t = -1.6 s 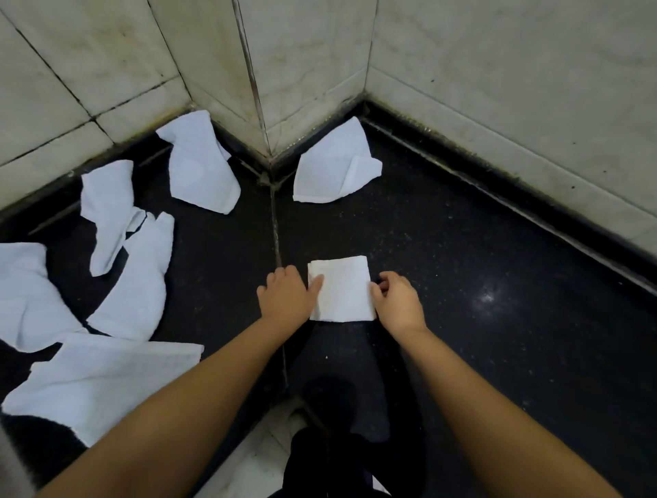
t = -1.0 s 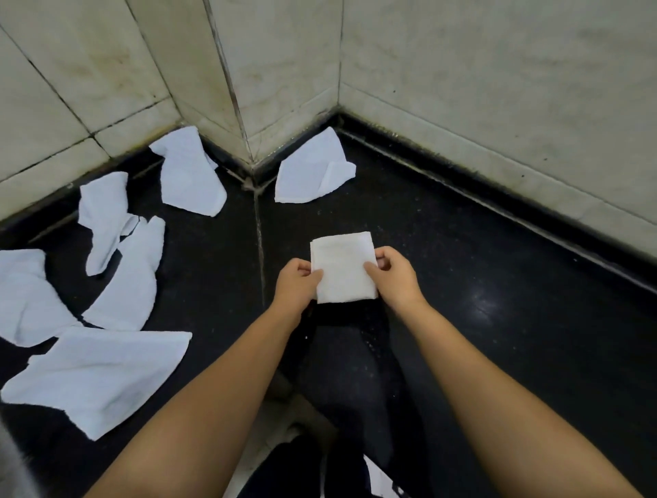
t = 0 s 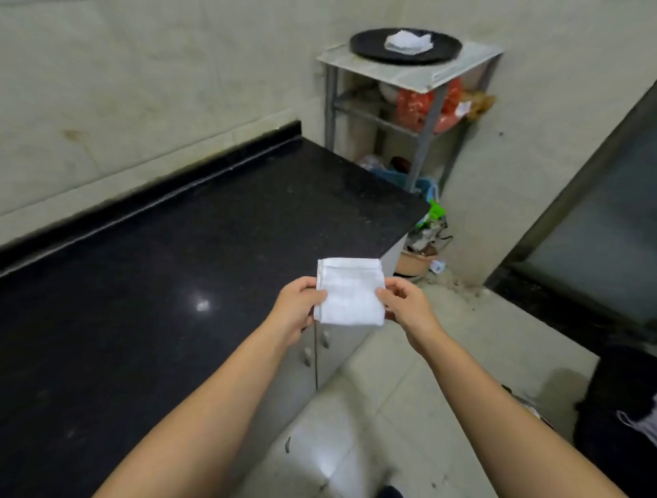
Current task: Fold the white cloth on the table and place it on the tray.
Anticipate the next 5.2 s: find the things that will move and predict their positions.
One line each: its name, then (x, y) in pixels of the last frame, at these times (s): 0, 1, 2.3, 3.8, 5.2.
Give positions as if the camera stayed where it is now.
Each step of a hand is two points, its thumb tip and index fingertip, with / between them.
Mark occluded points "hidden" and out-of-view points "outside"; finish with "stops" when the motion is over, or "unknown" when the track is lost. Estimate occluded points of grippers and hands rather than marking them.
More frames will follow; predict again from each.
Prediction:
white cloth: (350, 292) (455, 42) (426, 32) hidden hidden
left hand: (324, 297)/(329, 289) (442, 35)/(441, 40) (391, 30)/(398, 32) outside unknown
right hand: (378, 292)/(373, 290) (473, 32)/(468, 33) (417, 1)/(407, 2) outside outside

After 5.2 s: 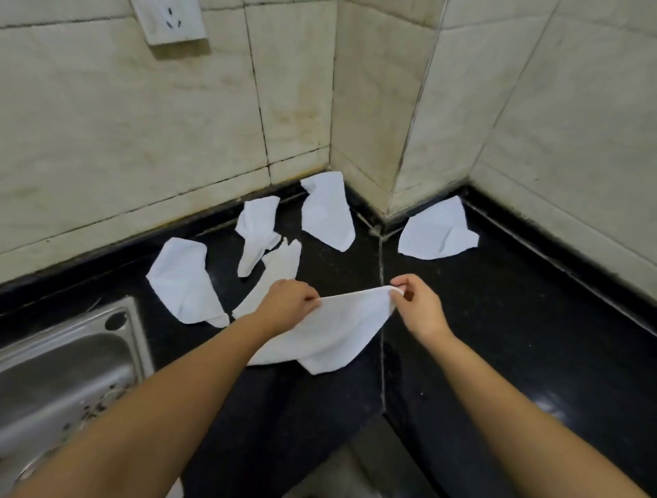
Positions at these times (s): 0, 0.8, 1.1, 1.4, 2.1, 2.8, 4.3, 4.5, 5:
white cloth: (331, 329) (482, 384) (474, 393) (464, 392) (481, 416) (488, 429) (440, 398) (443, 395) (440, 380)
left hand: (320, 296)/(319, 300) (440, 405)/(437, 406) (441, 369)/(435, 373) (421, 321)/(423, 303) (430, 393)/(439, 394) (492, 398)/(496, 392) (407, 378)/(411, 374) (393, 365)/(397, 365) (395, 383)/(399, 384)
right hand: (395, 290)/(390, 286) (550, 444)/(553, 449) (529, 395)/(545, 418) (521, 342)/(518, 327) (559, 436)/(552, 431) (553, 439)/(550, 436) (420, 422)/(410, 404) (417, 410)/(409, 389) (421, 392)/(416, 379)

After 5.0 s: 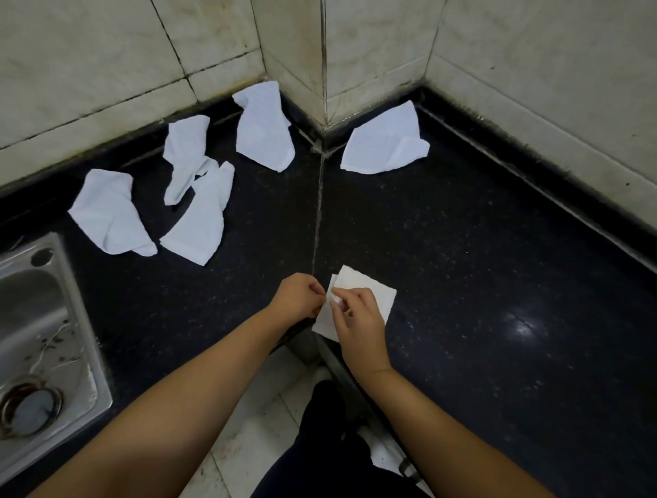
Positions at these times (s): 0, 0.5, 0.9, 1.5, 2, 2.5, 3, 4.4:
white cloth: (364, 290) (358, 293) (355, 315) (352, 306) (366, 298) (366, 302) (371, 291) outside
left hand: (323, 296)/(326, 297) (336, 287)/(324, 301) (324, 278)/(329, 288) (340, 263)/(343, 264) (343, 274)/(355, 266) (360, 280)/(359, 279) (343, 266)/(335, 243) outside
right hand: (337, 300)/(335, 289) (337, 307)/(331, 305) (351, 274)/(348, 273) (348, 267)/(348, 264) (379, 263)/(376, 262) (369, 268)/(367, 270) (391, 262)/(401, 252) outside

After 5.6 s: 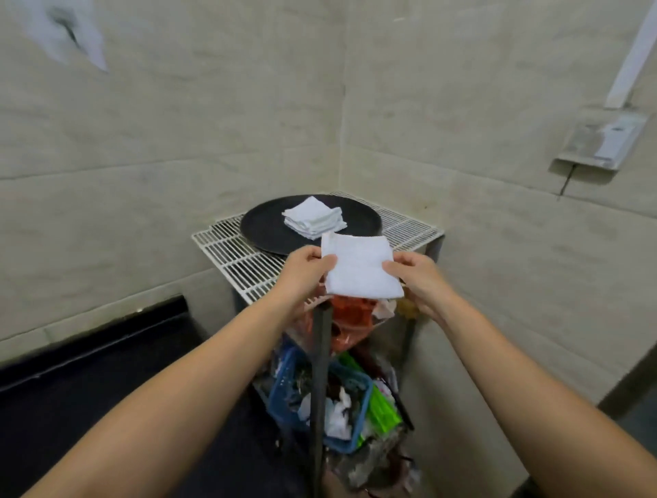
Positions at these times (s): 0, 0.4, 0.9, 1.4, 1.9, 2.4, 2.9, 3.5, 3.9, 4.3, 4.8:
white cloth: (360, 266) (322, 185) (319, 208) (334, 201) hidden hidden hidden hidden hidden hidden hidden
left hand: (334, 258)/(334, 262) (296, 190)/(298, 194) (291, 216)/(293, 221) (243, 226)/(244, 235) unknown
right hand: (382, 265)/(380, 263) (328, 182)/(330, 183) (324, 207)/(324, 213) (278, 195)/(272, 196) outside unknown

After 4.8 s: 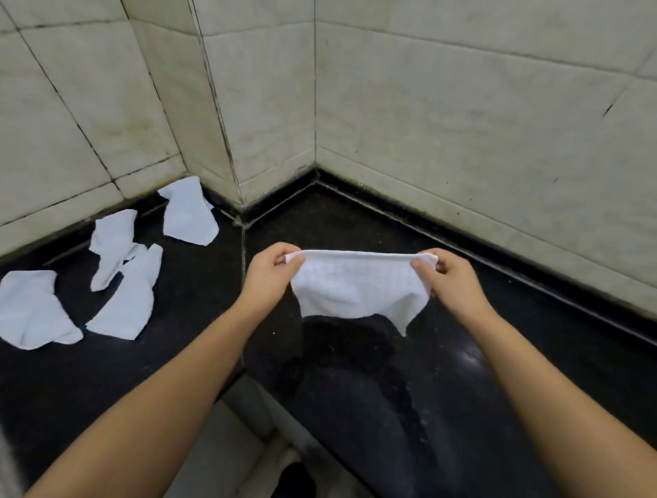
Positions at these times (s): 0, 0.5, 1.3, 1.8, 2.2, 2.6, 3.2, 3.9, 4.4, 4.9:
white cloth: (359, 286) (356, 320) (358, 340) (336, 346) (337, 347) (363, 353) (370, 355) (365, 357) (363, 358) (402, 360)
left hand: (300, 256)/(305, 255) (312, 271)/(315, 272) (300, 364)/(305, 358) (285, 363)/(292, 353) (289, 334)/(283, 323) (335, 357)/(339, 352) (380, 394)/(380, 383) (366, 328)/(364, 326) (352, 341)/(339, 324) (384, 348)/(381, 340)
right hand: (415, 260)/(409, 266) (412, 285)/(402, 285) (408, 380)/(405, 369) (313, 312)/(310, 301) (312, 304)/(307, 301) (361, 318)/(358, 318) (414, 341)/(397, 340) (403, 349)/(403, 352) (388, 358)/(407, 365) (419, 378)/(421, 380)

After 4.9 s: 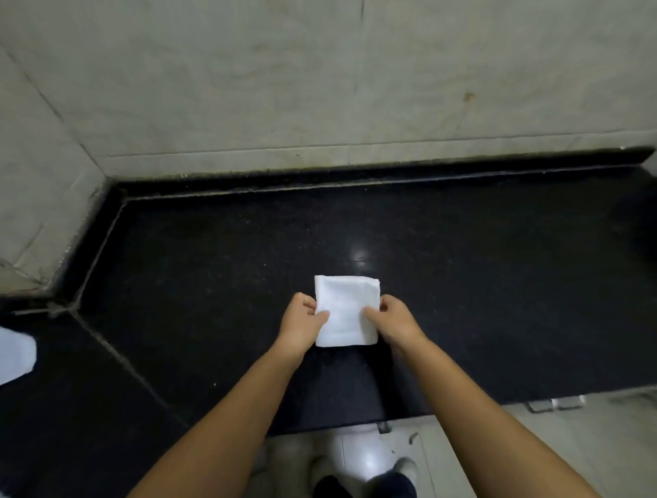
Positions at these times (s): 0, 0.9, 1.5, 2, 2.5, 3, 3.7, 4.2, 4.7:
white cloth: (347, 310) outside outside outside outside outside hidden hidden hidden
left hand: (325, 312)/(319, 308) outside outside outside outside outside outside outside outside
right hand: (365, 312)/(367, 312) outside outside outside outside outside outside/(656, 450) (382, 466)/(366, 455) outside/(169, 488)

